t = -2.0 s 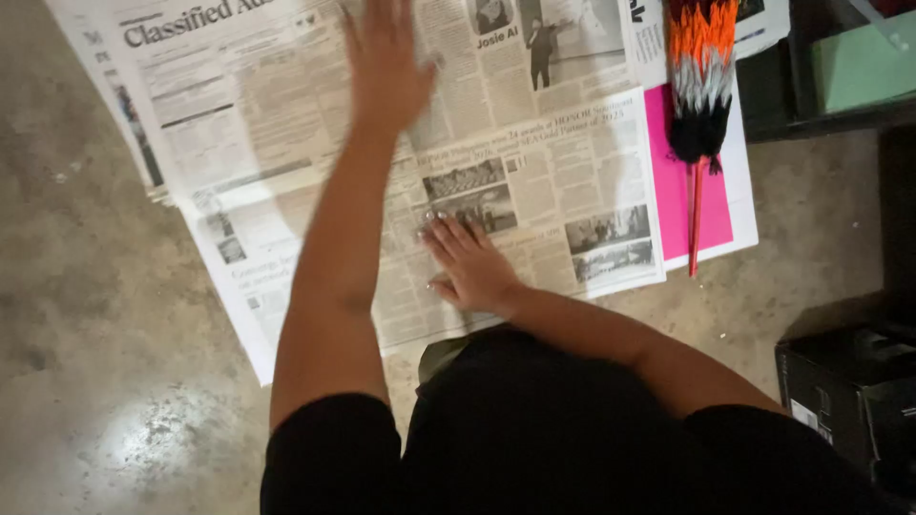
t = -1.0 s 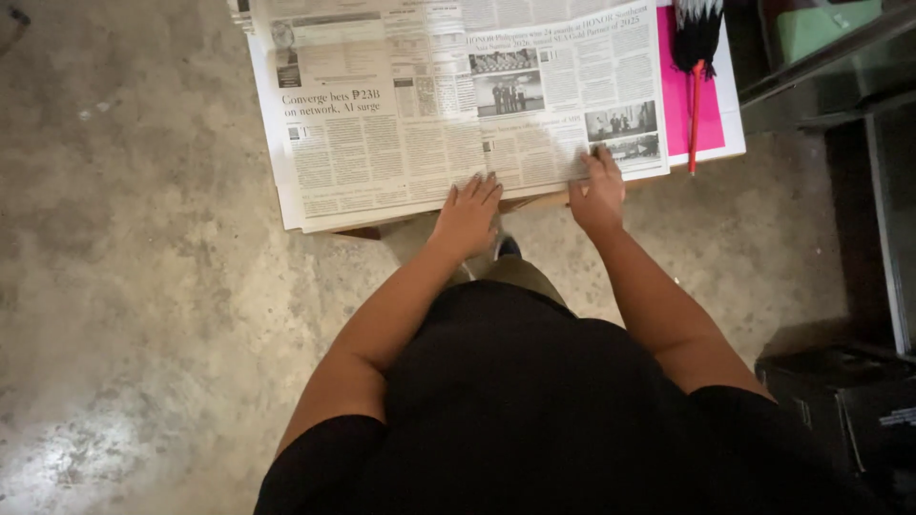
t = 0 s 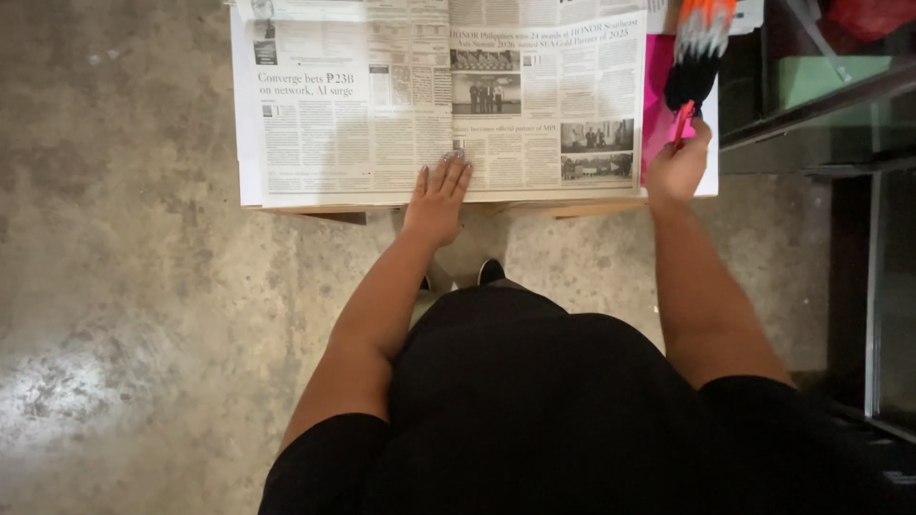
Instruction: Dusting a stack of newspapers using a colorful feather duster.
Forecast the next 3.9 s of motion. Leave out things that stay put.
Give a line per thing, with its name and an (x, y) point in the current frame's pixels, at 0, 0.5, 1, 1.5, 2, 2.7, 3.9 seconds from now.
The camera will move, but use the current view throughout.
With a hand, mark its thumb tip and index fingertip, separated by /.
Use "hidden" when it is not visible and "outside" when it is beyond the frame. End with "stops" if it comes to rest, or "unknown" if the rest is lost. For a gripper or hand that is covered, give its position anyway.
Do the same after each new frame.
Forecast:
colorful feather duster: (698, 57) (493, 152) (570, 142) (612, 158) (491, 5) outside (429, 110)
left hand: (452, 217)/(465, 166) (459, 198)/(473, 165) (462, 198)/(473, 162) (456, 197)/(467, 161) (451, 201)/(464, 165) (461, 193)/(474, 154) (436, 171)/(436, 172)
right hand: (674, 142)/(697, 119) (523, 223)/(523, 210) (575, 223)/(576, 212) (607, 234)/(612, 224) (509, 94)/(508, 85) (635, 64)/(639, 55) (521, 137)/(523, 107)

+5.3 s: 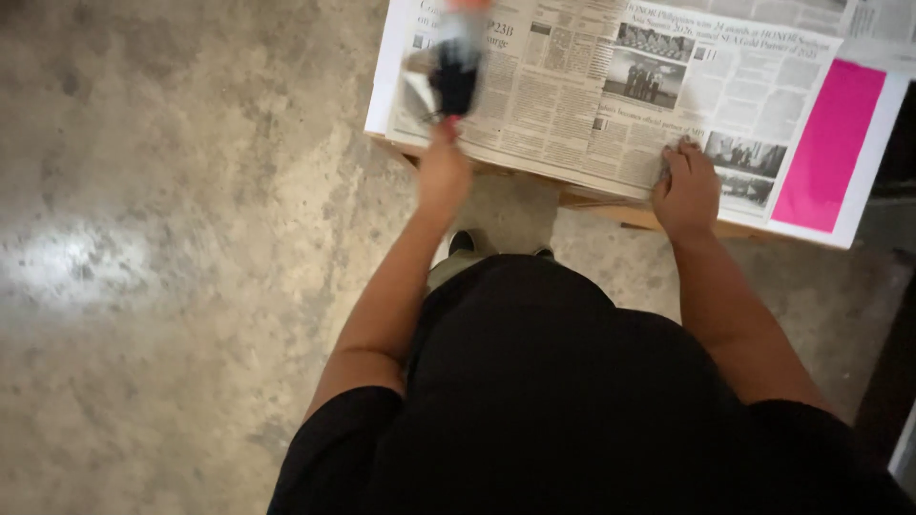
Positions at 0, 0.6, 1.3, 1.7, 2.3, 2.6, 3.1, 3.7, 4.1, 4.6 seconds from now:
colorful feather duster: (458, 60) outside outside outside outside outside (618, 130) (644, 124) (743, 63) (808, 113)
newspaper section with comics and Hatch ad: (613, 31) (613, 31) (613, 31) (613, 31) (613, 31) (613, 31) (613, 31) (654, 36) (653, 52) (639, 49)
left hand: (451, 140)/(450, 122) (569, 31)/(568, 8) (537, 15)/outside (474, 10)/outside (466, 64)/(453, 17) (451, 78)/(442, 59) (575, 203)/(575, 184) (610, 202)/(609, 188) (703, 157)/(694, 142) (719, 185)/(720, 179)
right hand: (665, 176)/(665, 152) (648, 127)/(656, 91) (631, 109)/(637, 77) (633, 107)/(639, 75) (632, 113)/(642, 80) (701, 139)/(720, 115) (769, 227)/(794, 224) (769, 224)/(776, 214) (700, 181)/(717, 159) (748, 165)/(749, 161)

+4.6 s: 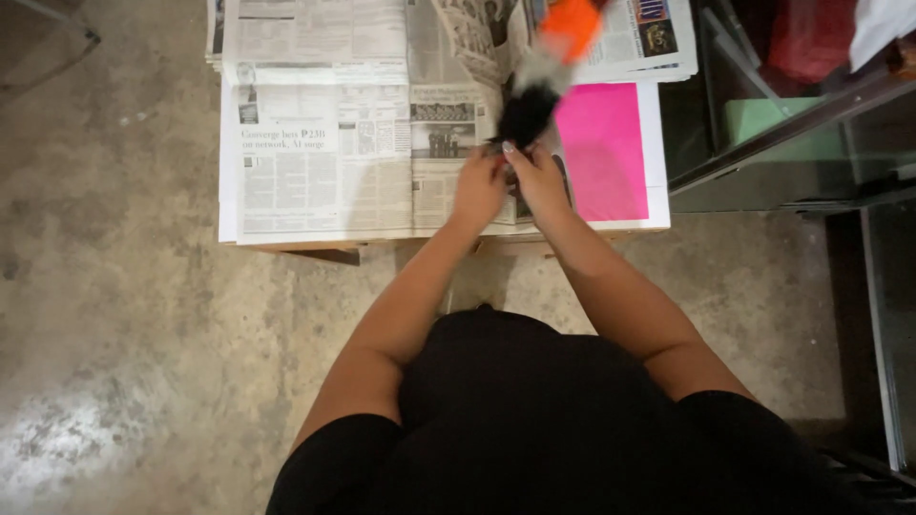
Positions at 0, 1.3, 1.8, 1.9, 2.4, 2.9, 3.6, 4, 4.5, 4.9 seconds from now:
colorful feather duster: (537, 93) (640, 91) (640, 91) (640, 91) (640, 91) (640, 91) (640, 91) (640, 91) (655, 84) (644, 90)
newspaper section with comics and Hatch ad: (408, 83) (434, 86) (459, 91) stops
left hand: (505, 168)/(509, 163) (256, 173)/(261, 148) (322, 136)/(337, 117) (384, 121)/(387, 93) (449, 54)/(434, 21) (456, 20)/outside (441, 236)/(434, 193) (452, 237)/(457, 196) (458, 230)/(463, 198) (453, 236)/(474, 204)
right hand: (496, 143)/(520, 142) (455, 175)/(463, 142) (423, 152)/(432, 119) (395, 151)/(400, 114) (407, 161)/(410, 113) (414, 149)/(423, 113) (452, 158)/(452, 118) (580, 187)/(592, 153) (658, 170)/(670, 142) (632, 176)/(647, 173)

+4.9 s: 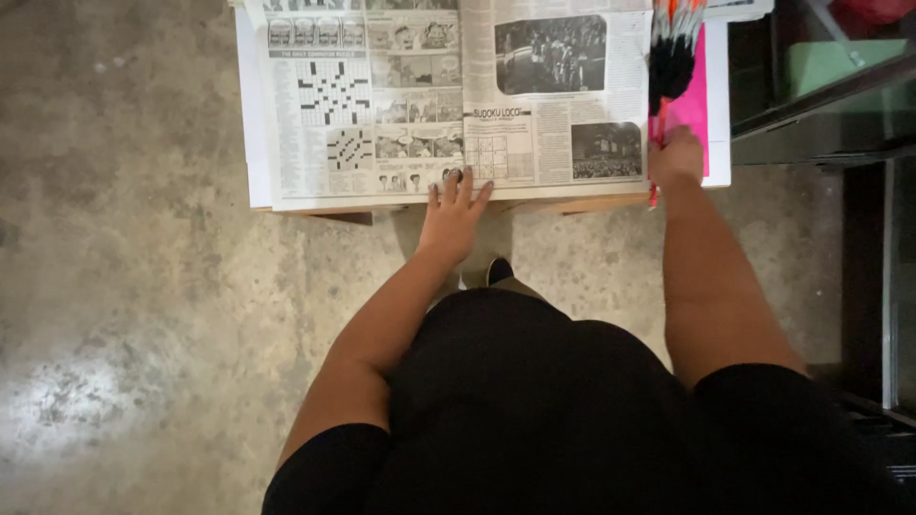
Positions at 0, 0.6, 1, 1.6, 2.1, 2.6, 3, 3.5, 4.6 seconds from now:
colorful feather duster: (673, 46) (544, 129) (605, 156) (616, 167) (513, 110) (412, 156) (353, 139) (263, 173) (306, 26)
left hand: (466, 218)/(488, 184) (472, 219)/(488, 191) (473, 218)/(487, 196) (470, 220)/(485, 194) (517, 197)/(513, 184) (393, 226)/(389, 218) (361, 221)/(349, 198) (260, 240)/(253, 232) (331, 107)/(305, 79)
right hand: (653, 145)/(669, 141) (551, 216)/(554, 206) (605, 231)/(609, 228) (619, 240)/(624, 239) (502, 209)/(504, 194) (524, 169)/(528, 129) (526, 168)/(529, 130) (517, 173)/(520, 136) (515, 131)/(514, 91)

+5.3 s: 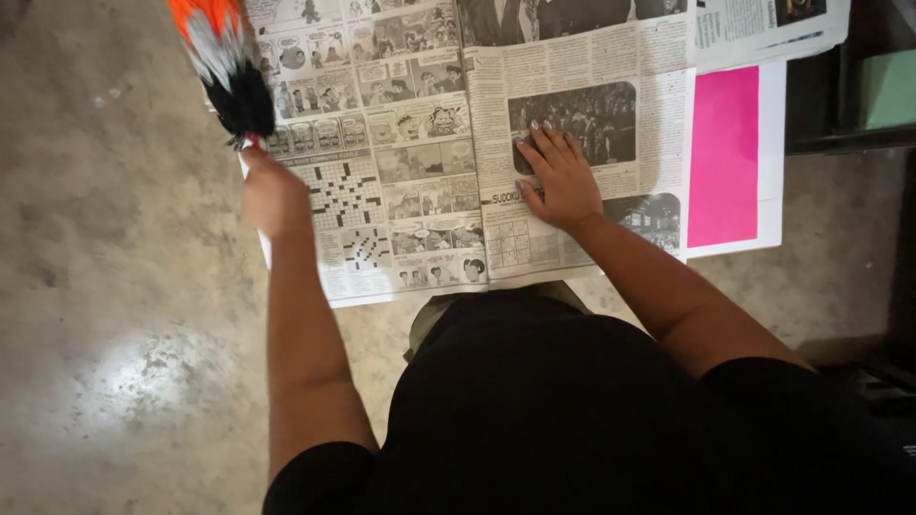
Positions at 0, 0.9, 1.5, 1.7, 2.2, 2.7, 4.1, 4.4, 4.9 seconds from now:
colorful feather duster: (236, 77) (543, 49) (527, 80) (559, 73) (690, 49) (682, 52) (781, 85) stops
newspaper section with comics and Hatch ad: (468, 93) (468, 93) (468, 93) (468, 93) (468, 93) (468, 93) (417, 163) (417, 111) (422, 81)
left hand: (270, 160)/(255, 153) (505, 122)/(494, 75) (504, 129)/(492, 88) (502, 127)/(493, 80) (502, 125)/(488, 80) (501, 130)/(491, 82) (331, 271)/(374, 230) (342, 224)/(340, 215) (343, 214)/(342, 212)
right hand: (519, 181)/(515, 141) (540, 164)/(535, 163) (552, 201)/(553, 187) (575, 186)/(570, 181) (680, 165)/(676, 159) (670, 175)/(669, 164) (421, 175)/(424, 182) (399, 209)/(372, 192) (546, 77)/(556, 58)

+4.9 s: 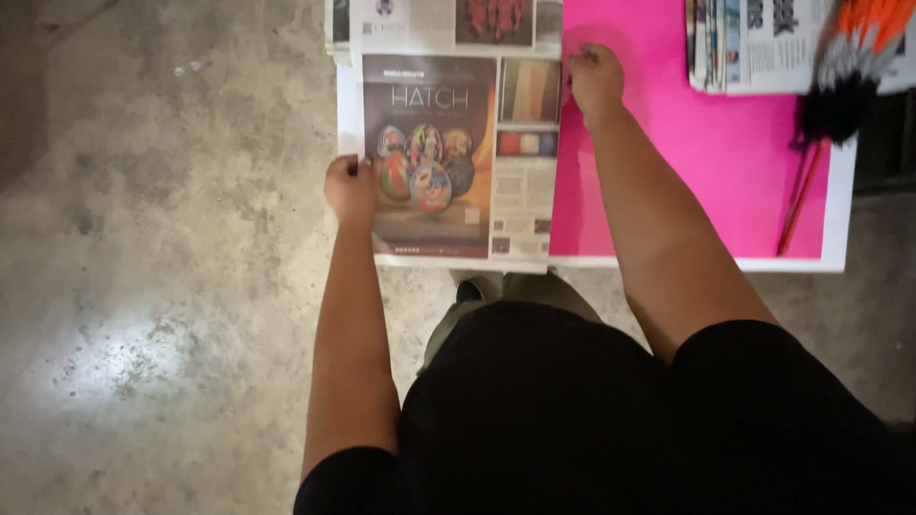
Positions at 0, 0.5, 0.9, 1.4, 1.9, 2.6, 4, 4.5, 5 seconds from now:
colorful feather duster: (844, 86) (844, 86) (844, 86) (844, 86) (844, 86) (800, 75) (595, 219) (508, 138) (491, 27)
newspaper section with comics and Hatch ad: (458, 60) (503, 54) (535, 50) (537, 79) stops
left hand: (363, 164)/(362, 164) (409, 169)/(406, 161) (441, 155)/(423, 123) (492, 167)/(483, 123) (471, 188)/(445, 152) (455, 256)/(464, 221) (436, 265)/(450, 232) (446, 261)/(453, 228) (473, 144)/(453, 106)
right hand: (574, 61)/(584, 48) (607, 13)/(609, 12) outside (554, 84)/(570, 39) (577, 113)/(593, 58) (744, 182)/(783, 161) (577, 308)/(578, 299) (554, 237)/(553, 233) (500, 139)/(509, 129)

